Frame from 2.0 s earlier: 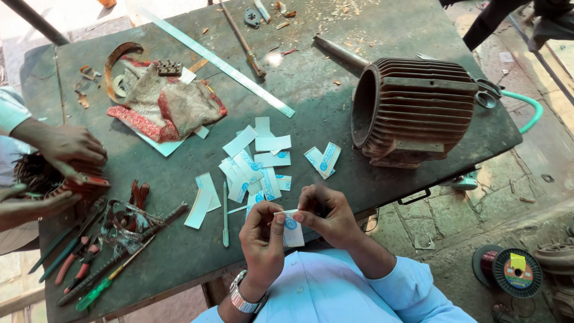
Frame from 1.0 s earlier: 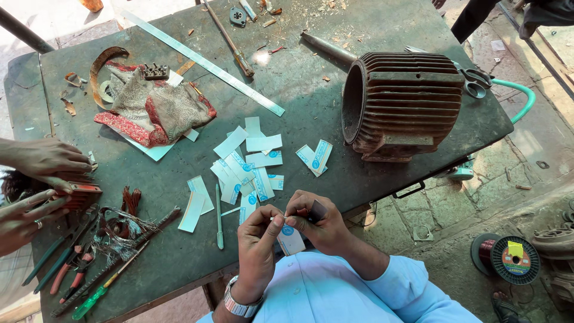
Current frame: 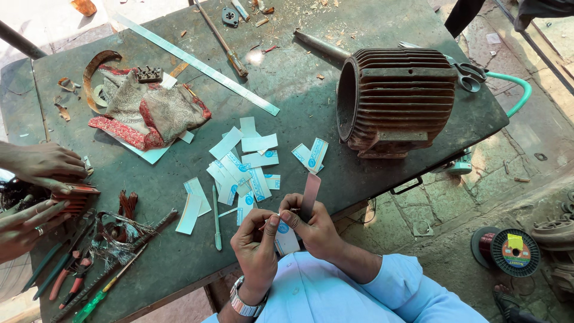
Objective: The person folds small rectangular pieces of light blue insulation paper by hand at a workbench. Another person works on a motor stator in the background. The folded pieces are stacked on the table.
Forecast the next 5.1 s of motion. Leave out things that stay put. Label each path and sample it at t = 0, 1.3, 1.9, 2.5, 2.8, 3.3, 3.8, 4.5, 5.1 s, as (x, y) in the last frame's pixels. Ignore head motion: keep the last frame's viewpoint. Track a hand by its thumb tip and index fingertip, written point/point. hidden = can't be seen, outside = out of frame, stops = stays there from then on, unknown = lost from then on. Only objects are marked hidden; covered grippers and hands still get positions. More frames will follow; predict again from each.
light blue insulation paper piece: (286, 237) (293, 237) (289, 235) (289, 232) (293, 239) (281, 227) (288, 239) (295, 238) (282, 234)
short flat steel strip: (309, 196) (321, 202) (307, 197) (306, 213) (305, 199) (280, 191) (272, 214) (280, 209) (274, 215)
left hand: (277, 219)/(278, 218) (277, 219)/(281, 221) (286, 230)/(281, 229) (278, 221)/(277, 221) (280, 229)/(280, 231) (272, 219)/(272, 219) (280, 226)/(275, 225) (283, 228)/(282, 228) (278, 234)/(276, 230)
right hand: (284, 215)/(283, 218) (288, 220)/(291, 221) (294, 229)/(293, 226) (290, 221)/(292, 220) (290, 224)/(290, 226) (291, 207)/(285, 198) (283, 227)/(275, 209) (295, 220)/(282, 211) (288, 237)/(273, 206)

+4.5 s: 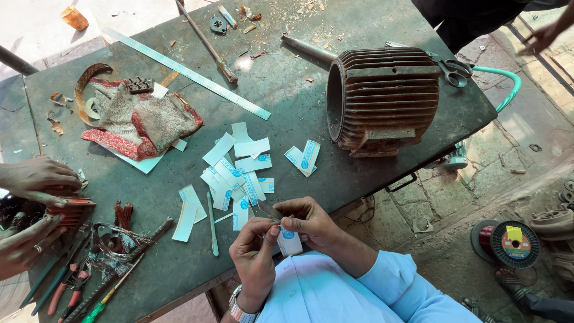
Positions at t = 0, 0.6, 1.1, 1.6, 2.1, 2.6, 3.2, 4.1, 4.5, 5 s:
light blue insulation paper piece: (289, 240) (276, 238) (264, 244) (231, 265) (140, 269) (221, 277) (256, 265) (272, 214) (267, 216) (264, 217)
short flat steel strip: (273, 213) (266, 218) (247, 226) (218, 238) (258, 204) (228, 248) (272, 237) (298, 209) (290, 251) (289, 242)
left hand: (277, 231)/(275, 231) (272, 238)/(269, 233) (260, 240)/(256, 239) (220, 256)/(218, 255) (119, 263)/(122, 264) (213, 270)/(212, 262) (250, 258)/(247, 244) (282, 236)/(285, 240) (276, 237)/(276, 238) (277, 238)/(279, 240)
right hand: (288, 222)/(275, 214) (281, 240)/(264, 210) (258, 242)/(240, 217) (227, 253)/(214, 238) (250, 220)/(248, 199) (226, 270)/(228, 249) (272, 254)/(269, 235) (299, 232)/(288, 206) (284, 241)/(269, 222) (280, 228)/(264, 219)

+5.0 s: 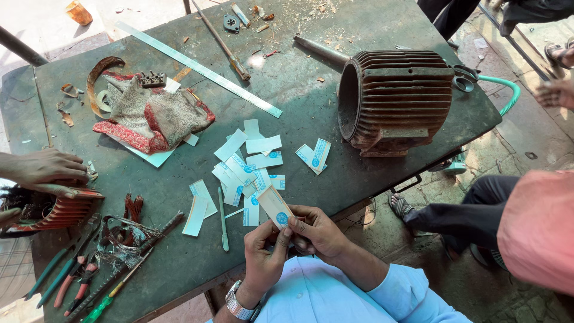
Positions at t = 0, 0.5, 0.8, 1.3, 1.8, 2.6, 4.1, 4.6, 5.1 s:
light blue insulation paper piece: (276, 208) (225, 214) (266, 212) (248, 217) (317, 188) (338, 147) stops
light blue insulation paper piece: (264, 144) (264, 144) (264, 144) (264, 144) (264, 144) (296, 137) (297, 221) (295, 226) (294, 227)
short flat steel strip: (300, 233) (376, 161) (284, 209) (329, 179) (329, 187) (354, 164) (287, 202) (284, 206) (283, 207)
left hand: (289, 228)/(291, 231) (241, 230)/(246, 232) (277, 237)/(279, 241) (259, 235)/(260, 248) (275, 245)/(274, 250) (307, 145)/(302, 133) (298, 211)/(300, 203) (297, 214)/(298, 205) (297, 215)/(297, 207)
right hand: (292, 219)/(276, 210) (372, 176)/(359, 161) (293, 235)/(282, 201) (318, 194)/(312, 176) (322, 202)/(324, 180) (356, 178)/(356, 164) (310, 211)/(301, 199) (307, 215)/(298, 202) (307, 217)/(297, 203)

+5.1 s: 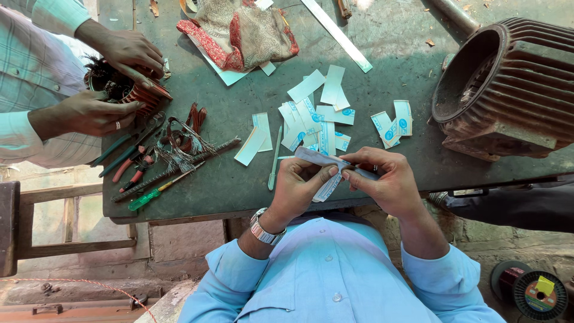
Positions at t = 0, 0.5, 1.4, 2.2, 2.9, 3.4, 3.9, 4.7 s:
light blue insulation paper piece: (328, 182) (328, 184) (331, 182) (343, 183) (342, 179) (350, 185) (366, 194) (365, 200)
short flat steel strip: (323, 159) (321, 160) (321, 162) (322, 159) (321, 148) (375, 161) (364, 185) (356, 175)
left hand: (335, 171)/(337, 163) (333, 170)/(335, 163) (332, 171)/(333, 167) (331, 169)/(330, 166) (328, 156)/(327, 155) (332, 181)/(332, 165) (336, 186)/(334, 181) (331, 188)/(331, 184)
right hand: (345, 176)/(339, 159) (344, 177)/(339, 158) (343, 174)/(336, 155) (340, 167)/(339, 162) (336, 169)/(336, 145) (363, 171)/(360, 164) (343, 187)/(344, 183) (341, 193)/(343, 185)

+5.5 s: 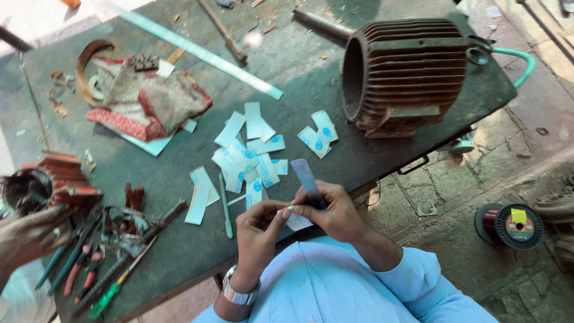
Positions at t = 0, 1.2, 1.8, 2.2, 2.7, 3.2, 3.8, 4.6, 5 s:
light blue insulation paper piece: (298, 220) (299, 215) (300, 223) (297, 211) (291, 227) (292, 214) (290, 224) (287, 211) (288, 213)
short flat steel strip: (309, 184) (328, 182) (322, 182) (325, 186) (318, 185) (321, 186) (322, 176) (299, 185) (300, 184)
right hand: (295, 210)/(296, 206) (307, 213)/(304, 206) (307, 211)/(305, 208) (304, 206)/(305, 202) (304, 212)/(301, 209) (302, 209)/(301, 205) (305, 208)/(302, 207) (292, 205)/(291, 204) (291, 202)/(291, 201)

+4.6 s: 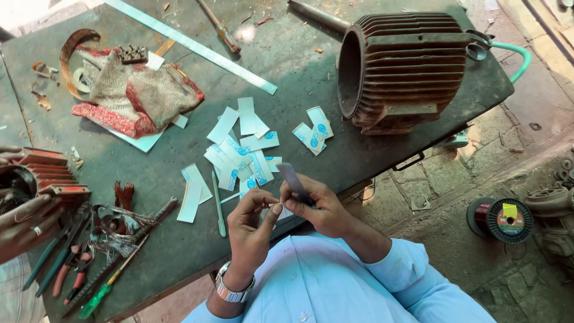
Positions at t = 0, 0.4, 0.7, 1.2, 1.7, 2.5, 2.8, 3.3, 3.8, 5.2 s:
light blue insulation paper piece: (283, 211) (284, 212) (284, 215) (288, 223) (288, 226) (304, 241) (294, 228) (278, 217) (276, 212) (275, 227)
short flat steel strip: (295, 184) (296, 183) (291, 184) (280, 208) (277, 211) (283, 210) (285, 197) (298, 175) (267, 195) (285, 199)
left hand: (280, 208)/(277, 206) (281, 211)/(278, 207) (277, 208)/(274, 208) (285, 219)/(281, 213) (284, 220)/(278, 215) (292, 224)/(289, 222) (282, 219)/(279, 219) (270, 211)/(269, 207) (274, 210)/(268, 212) (279, 227)/(266, 197)
right hand: (288, 205)/(288, 203) (287, 201)/(288, 201) (293, 203)/(289, 198) (289, 212)/(274, 199) (288, 226)/(274, 200) (298, 217)/(275, 210) (302, 204)/(287, 190) (306, 190)/(294, 162) (280, 209)/(264, 187) (287, 220)/(287, 200)

